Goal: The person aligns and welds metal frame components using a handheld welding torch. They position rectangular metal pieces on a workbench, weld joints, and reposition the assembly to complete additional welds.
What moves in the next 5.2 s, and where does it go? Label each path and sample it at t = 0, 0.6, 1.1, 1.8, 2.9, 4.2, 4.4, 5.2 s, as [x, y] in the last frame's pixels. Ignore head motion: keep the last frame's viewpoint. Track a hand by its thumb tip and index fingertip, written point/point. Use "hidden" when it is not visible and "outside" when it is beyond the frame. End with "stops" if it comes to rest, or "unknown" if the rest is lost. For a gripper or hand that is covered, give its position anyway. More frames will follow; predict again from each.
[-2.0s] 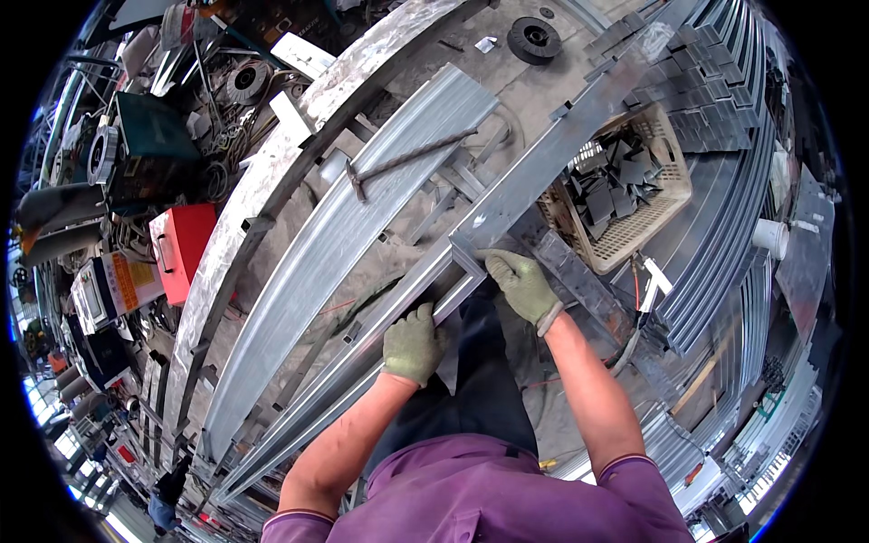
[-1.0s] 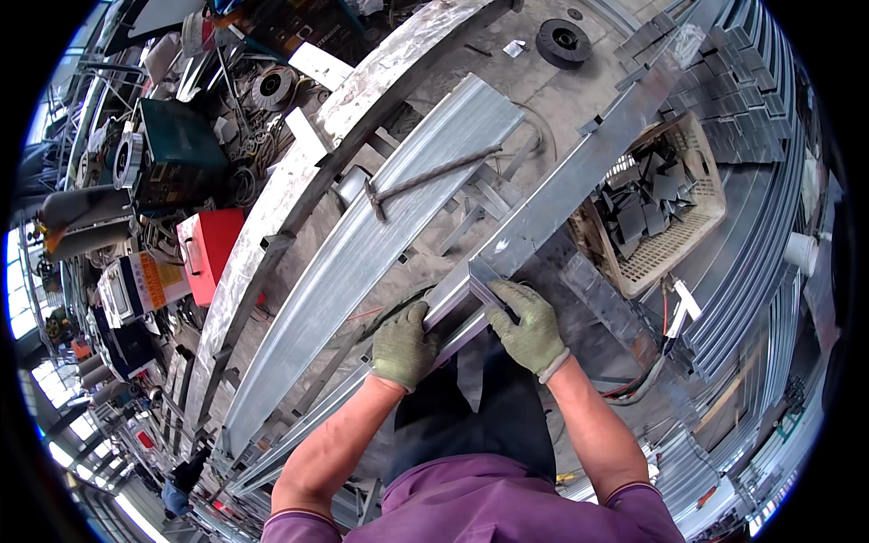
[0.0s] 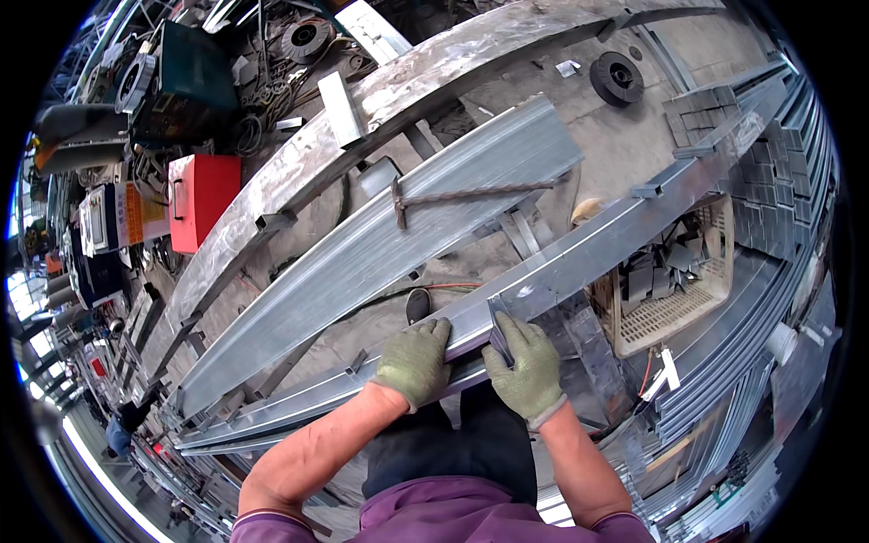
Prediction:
left hand: [443, 365]/[444, 324] [451, 360]/[446, 330] [461, 335]/[470, 282] [480, 330]/[498, 296] [483, 326]/[495, 292] [447, 337]/[466, 296] [451, 336]/[464, 296] [474, 366]/[497, 327]

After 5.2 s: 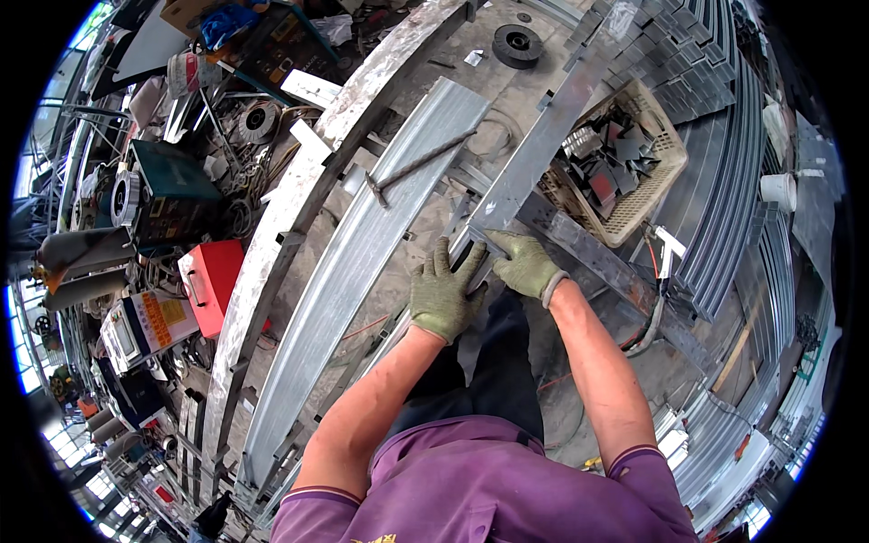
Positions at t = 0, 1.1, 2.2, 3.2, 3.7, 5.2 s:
handheld welding torch: [671, 243] [671, 243] [672, 245] [703, 319] [677, 342] [514, 299]
left hand: [482, 289]/[481, 243] [478, 289]/[482, 243] [448, 302]/[450, 254] [466, 285]/[465, 247] [482, 282]/[483, 237] [485, 287]/[484, 245]
right hand: [496, 262]/[485, 232] [466, 239]/[484, 231] [650, 274]/[658, 283] [664, 340]/[673, 332] [653, 353]/[649, 339] [513, 316]/[519, 318]

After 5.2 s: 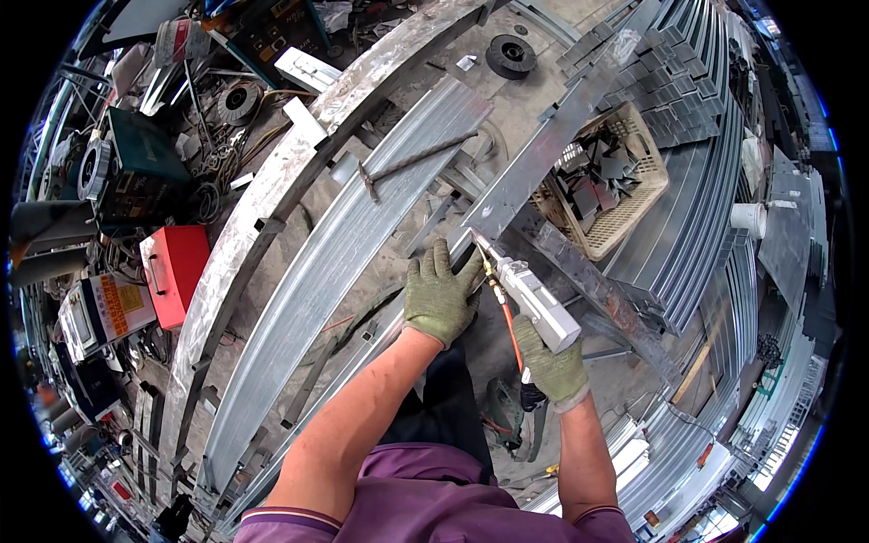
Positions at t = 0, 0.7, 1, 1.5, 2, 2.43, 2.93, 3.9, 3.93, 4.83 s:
handheld welding torch: [536, 304] [534, 305] [536, 305] [535, 306] [536, 303] [537, 303] [539, 306] [540, 312] [540, 312] [575, 320]
right hand: [516, 323]/[519, 324] [512, 328]/[517, 313] [513, 325]/[518, 310] [512, 327]/[517, 312] [513, 325]/[517, 308] [513, 326]/[518, 309] [514, 329]/[520, 310] [514, 335]/[518, 318] [513, 335]/[518, 318] [549, 347]/[557, 325]

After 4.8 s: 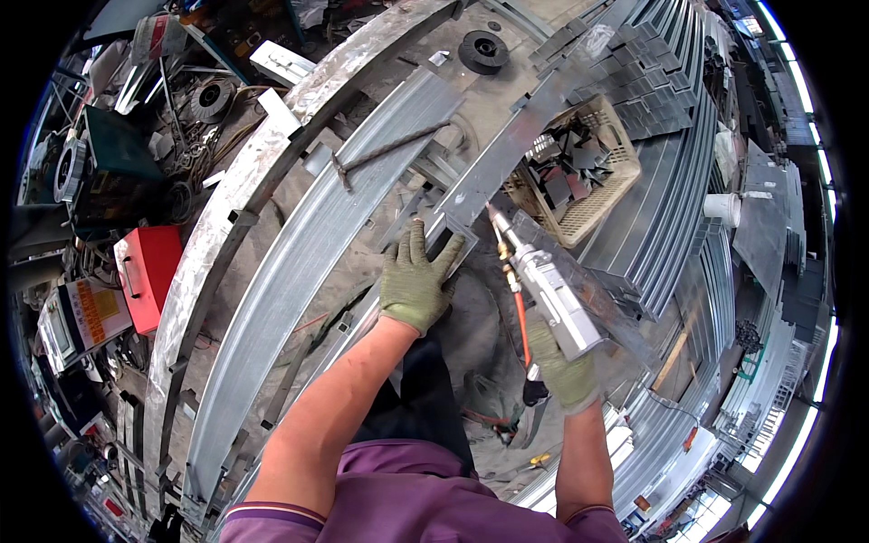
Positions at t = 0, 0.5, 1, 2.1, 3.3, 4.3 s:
handheld welding torch: [554, 300] [609, 313] [617, 255] [555, 214] stops
left hand: [452, 277]/[461, 233] [420, 323]/[413, 285] [393, 336]/[373, 331] [407, 331]/[385, 328] stops
right hand: [530, 327]/[537, 306] [585, 345]/[594, 314] [621, 288]/[611, 269] [579, 241]/[562, 226] [576, 232]/[556, 214] [581, 231]/[566, 213]

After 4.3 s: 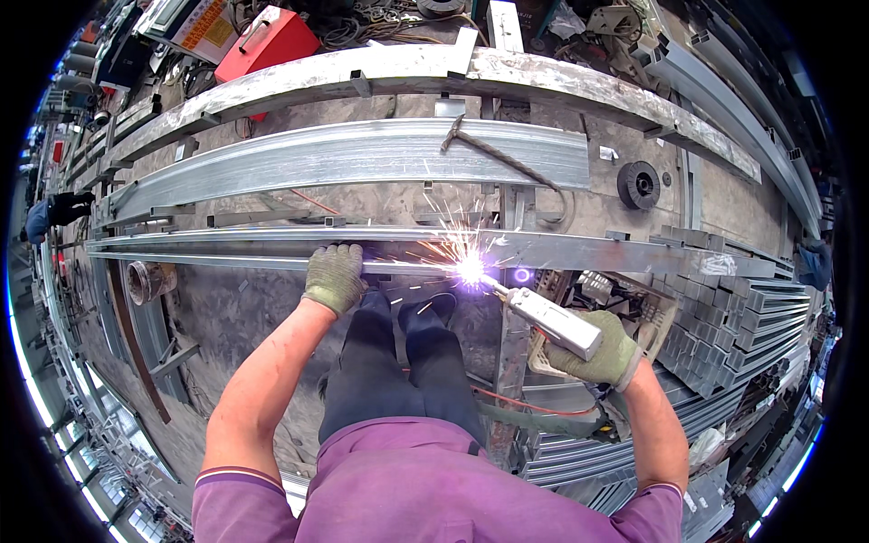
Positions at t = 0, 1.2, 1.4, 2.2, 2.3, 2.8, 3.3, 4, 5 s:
handheld welding torch: [553, 322] [543, 358] [522, 371] [436, 338] [425, 323] [387, 280] [310, 264] [132, 238] [150, 181]
left hand: [366, 278]/[354, 256] [364, 282]/[355, 258] [369, 280]/[360, 255] [298, 259]/[301, 248] [261, 259]/[259, 245] [322, 434]/[322, 433] [309, 409]/[312, 409] [214, 379]/[221, 380] [109, 281]/[110, 280]
right hand: [549, 357]/[555, 334] [532, 389]/[537, 372] [509, 396]/[518, 383] [416, 356]/[427, 345] [410, 345]/[420, 334] [381, 309]/[389, 297] [306, 293]/[309, 282] [133, 259]/[134, 245] [143, 198]/[156, 193]

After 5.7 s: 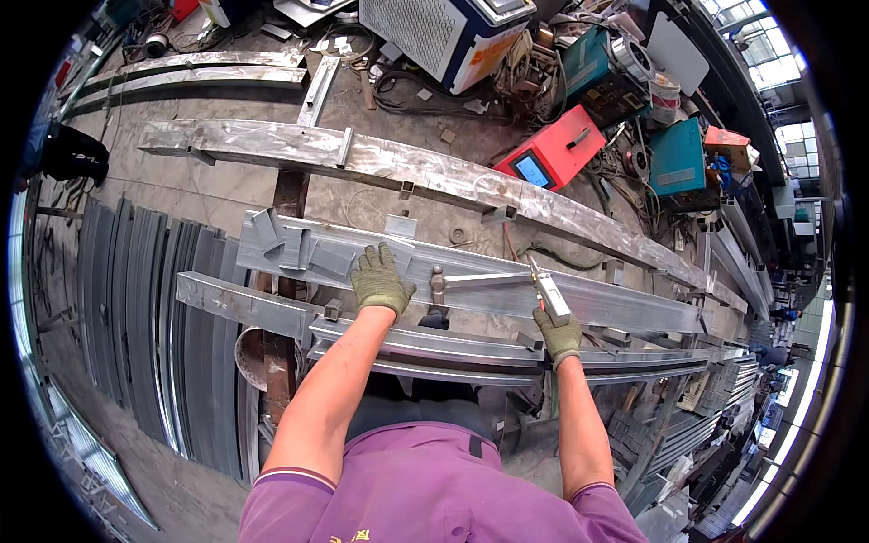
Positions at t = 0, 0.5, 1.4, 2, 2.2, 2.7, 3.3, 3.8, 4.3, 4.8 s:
small steel channel bracket: [396, 257] [381, 258] [360, 352] [303, 341] [316, 335] [326, 333] [326, 331] [326, 328] [323, 334] [327, 335]
metal-handled ball-peen hammer: [464, 281] [464, 281] [464, 281] [464, 281] [464, 281] [464, 281] [464, 281] [464, 281] [472, 278] [409, 273]
left hand: [411, 286]/[380, 244] [390, 278]/[378, 252] [345, 356]/[370, 342] [316, 356]/[305, 352] [332, 347]/[321, 339] [343, 341]/[321, 336] [343, 343]/[319, 338] [342, 342]/[317, 328] [342, 342]/[325, 334] [348, 337]/[324, 330]
right hand: [535, 312]/[551, 310] [541, 329]/[558, 323] [384, 338]/[382, 327] [390, 343]/[391, 323] [385, 346]/[386, 324] [387, 343]/[378, 320] [392, 343]/[382, 326] [387, 347]/[380, 323] [484, 286]/[482, 272] [420, 286]/[426, 272]

